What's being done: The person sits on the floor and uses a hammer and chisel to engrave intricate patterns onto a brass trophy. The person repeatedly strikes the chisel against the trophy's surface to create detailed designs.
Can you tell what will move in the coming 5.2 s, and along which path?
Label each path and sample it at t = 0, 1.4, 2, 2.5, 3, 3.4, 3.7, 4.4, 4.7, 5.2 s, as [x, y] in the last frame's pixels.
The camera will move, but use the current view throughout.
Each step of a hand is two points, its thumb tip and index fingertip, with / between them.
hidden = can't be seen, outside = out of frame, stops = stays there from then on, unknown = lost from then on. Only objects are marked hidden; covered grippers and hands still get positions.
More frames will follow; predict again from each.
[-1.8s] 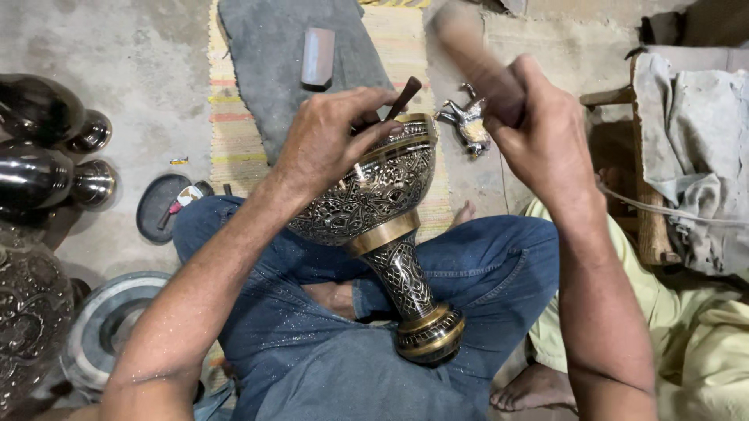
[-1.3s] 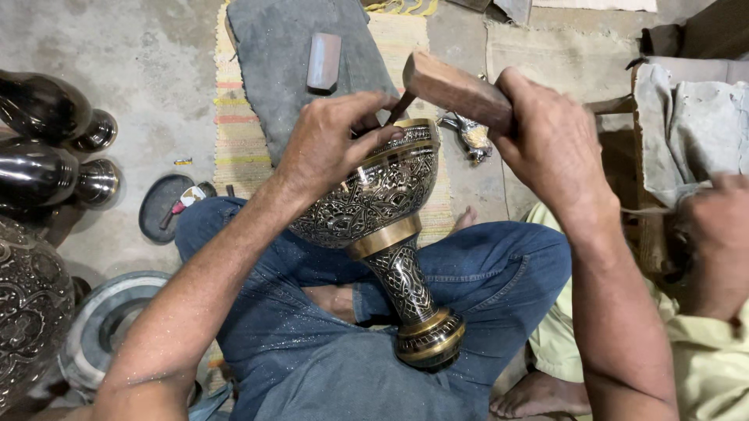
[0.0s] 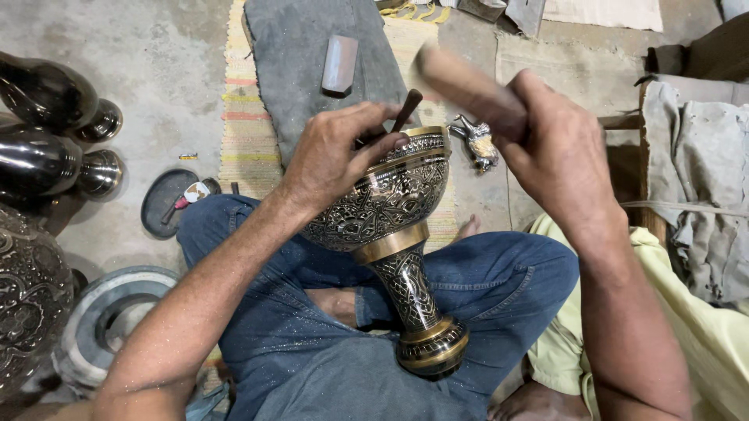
small metal chisel: [405, 112] [395, 117] [388, 121] [388, 116] [380, 127] [379, 130] [380, 118] [368, 135] [366, 124] [363, 139]
wooden mallet stick: [482, 96] [477, 96] [475, 101] [469, 86] [471, 100] [473, 100] [461, 80] [462, 101] [444, 85] [452, 96]
left hand: [396, 145]/[398, 123] [391, 146]/[392, 129] [389, 148]/[387, 122] [384, 150]/[382, 129] [381, 147]/[384, 128] [380, 145]/[381, 130] [377, 149]/[381, 128] [374, 148]/[370, 136] stops
right hand: [501, 134]/[517, 104] [496, 122]/[512, 101] [493, 119]/[510, 99] [489, 123]/[505, 91] [481, 112]/[504, 89] [488, 104]/[504, 85] [480, 116]/[500, 84] [478, 101]/[482, 79] [464, 111]/[480, 88] [461, 97]/[468, 72]

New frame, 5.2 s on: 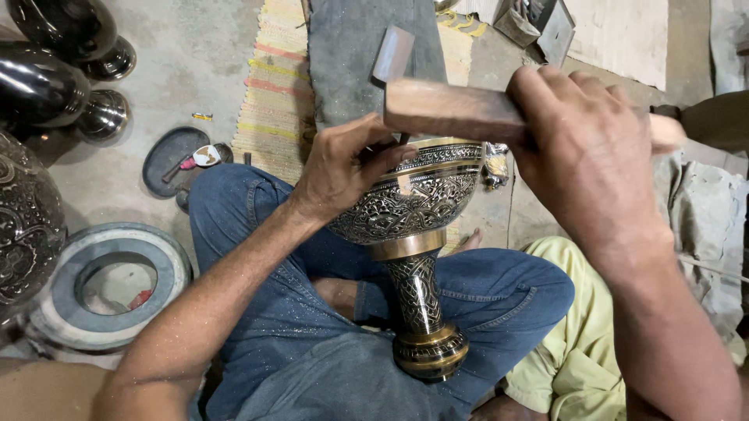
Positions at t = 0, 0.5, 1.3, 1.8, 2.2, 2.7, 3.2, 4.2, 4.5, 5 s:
small metal chisel: [404, 138] [407, 122] [403, 123] [396, 136] [397, 138] [398, 129] [393, 140] [391, 146] stops
wooden mallet stick: [509, 118] [493, 97] [490, 94] [494, 110] [494, 112] [480, 107] [487, 114] [478, 117] [485, 127] [473, 117]
left hand: [410, 152]/[408, 135] [404, 154]/[410, 131] [400, 155]/[405, 132] [401, 157]/[405, 136] [399, 158]/[405, 138] [397, 159]/[400, 136] [395, 163]/[400, 144] [390, 170]/[393, 152] [386, 170]/[393, 147] [388, 175]/[391, 155]
right hand: [516, 121]/[535, 100] [513, 127]/[533, 108] [513, 119]/[532, 96] [501, 104]/[519, 87] [503, 108]/[520, 97] [505, 126]/[524, 106] [493, 107]/[511, 103] [486, 119]/[510, 107] [502, 123]/[509, 111] [484, 123]/[502, 111]

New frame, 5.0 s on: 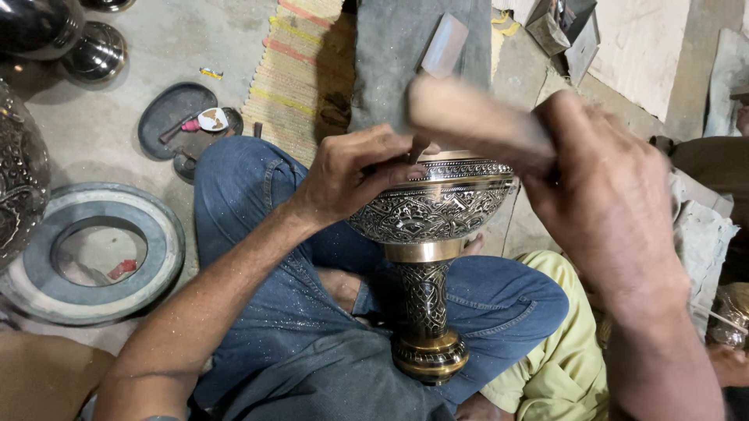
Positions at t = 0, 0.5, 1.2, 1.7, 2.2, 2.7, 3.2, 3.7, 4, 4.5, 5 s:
engraved brass trophy: [423, 236] [421, 236] [397, 244] [386, 234] [377, 228] [417, 218] [421, 217] [403, 245] [402, 265] [410, 282] [389, 270]
small metal chisel: [417, 150] [358, 127] [292, 102] [280, 95] [411, 72] [470, 61] [502, 70] [464, 115] [416, 109] [515, 150] [499, 190]
wooden mallet stick: [515, 134] [525, 148] hidden hidden hidden [533, 313] [533, 313] [533, 313] [533, 313] [432, 253] [577, 216]
left hand: [412, 178]/[417, 156] [409, 181]/[417, 158] [303, 107]/[299, 102] [295, 104]/[295, 86] [412, 95]/[409, 68] [465, 82]/[465, 58] [487, 86]/[489, 61] [449, 131]/[458, 104] [415, 126]/[415, 104] [500, 180]/[501, 159] [476, 208]/[494, 184]
right hand: [527, 144]/[550, 137] [544, 146]/[552, 129] [446, 197]/[461, 185] [471, 191]/[438, 176] [417, 203]/[390, 196] [370, 282]/[422, 241] [382, 278]/[416, 238] [351, 297]/[398, 272] [392, 312]/[413, 284] [421, 199]/[426, 203] [487, 196]/[509, 194]

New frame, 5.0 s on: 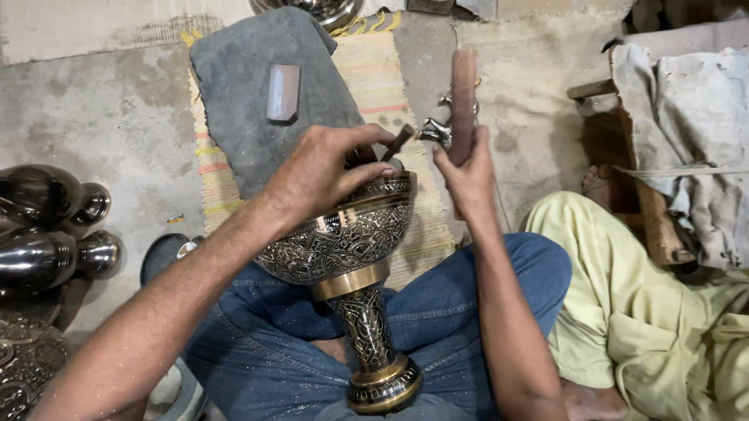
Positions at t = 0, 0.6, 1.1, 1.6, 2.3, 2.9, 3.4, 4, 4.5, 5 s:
small metal chisel: [396, 145] [398, 150] [397, 150] [397, 147] [392, 152] [392, 153] [384, 141] [386, 154] [373, 151] [374, 152]
wooden mallet stick: [463, 119] [446, 121] [519, 102] [475, 135] [454, 130] [450, 130] [484, 116] [462, 117] [513, 94] [473, 105]
left hand: [385, 171]/[390, 143] [388, 178]/[391, 150] [389, 178]/[393, 147] [384, 178]/[391, 147] [379, 181]/[388, 148] [379, 179]/[388, 146] [375, 172]/[379, 143] [373, 181]/[381, 151] [366, 179]/[367, 147] [363, 181]/[368, 149]
right hand: [439, 150]/[462, 134] [449, 145]/[455, 113] [451, 132]/[459, 139] [445, 145]/[462, 136] [435, 144]/[448, 140] [441, 136]/[452, 138] [444, 135]/[459, 134] [438, 143]/[455, 133] [443, 124]/[459, 131] [431, 151]/[450, 140]

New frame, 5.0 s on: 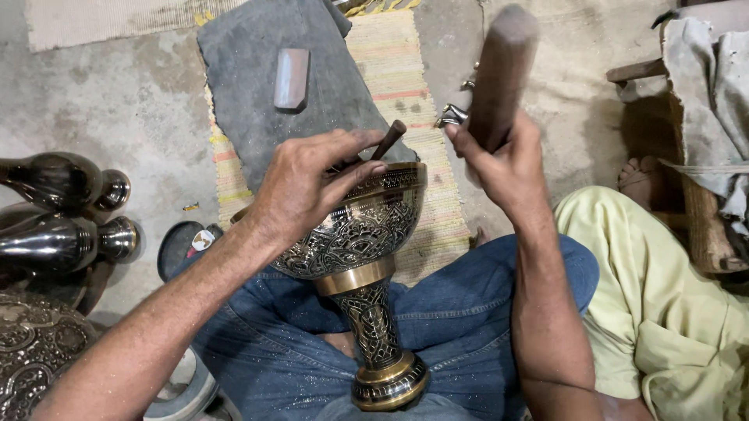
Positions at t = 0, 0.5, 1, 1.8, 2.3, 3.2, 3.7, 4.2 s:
small metal chisel: [387, 141] [385, 143] [391, 144] [393, 138] [368, 143] [374, 145] [377, 145] [374, 151]
wooden mallet stick: [499, 89] [446, 126] [476, 110] [483, 104] [430, 89] [441, 122] [474, 97] [430, 125]
left hand: [375, 173]/[382, 138] [376, 173]/[385, 138] [377, 174]/[385, 139] [377, 171]/[383, 139] [365, 173]/[363, 139] [363, 177]/[370, 143] stops
right hand: [451, 138]/[474, 126] [460, 141]/[467, 120] [458, 144]/[475, 116] [457, 137]/[476, 128] [452, 110]/[459, 83] [442, 132]/[461, 124] [445, 137]/[468, 128] [456, 137]/[461, 125]

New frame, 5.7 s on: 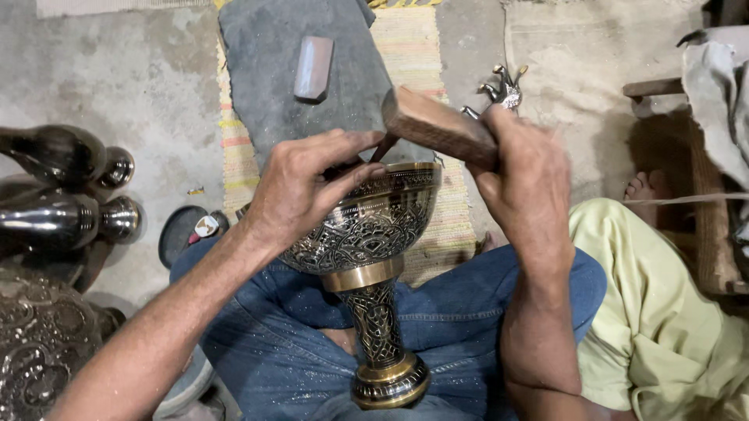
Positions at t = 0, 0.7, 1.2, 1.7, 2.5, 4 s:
small metal chisel: [384, 147] [385, 146] [387, 145] [377, 147] [365, 158] [367, 163]
wooden mallet stick: [447, 130] [454, 124] [490, 96] [445, 136] [437, 140] [433, 142]
left hand: [374, 175]/[380, 137] [372, 177]/[380, 141] [371, 176]/[379, 140] [368, 171]/[374, 139] [359, 183]/[365, 145] [364, 182]/[373, 146]
right hand: [471, 150]/[481, 130] [465, 139]/[482, 131] [460, 149]/[481, 132] [470, 152]/[485, 130] [471, 143]/[473, 141] [450, 154]/[473, 139]

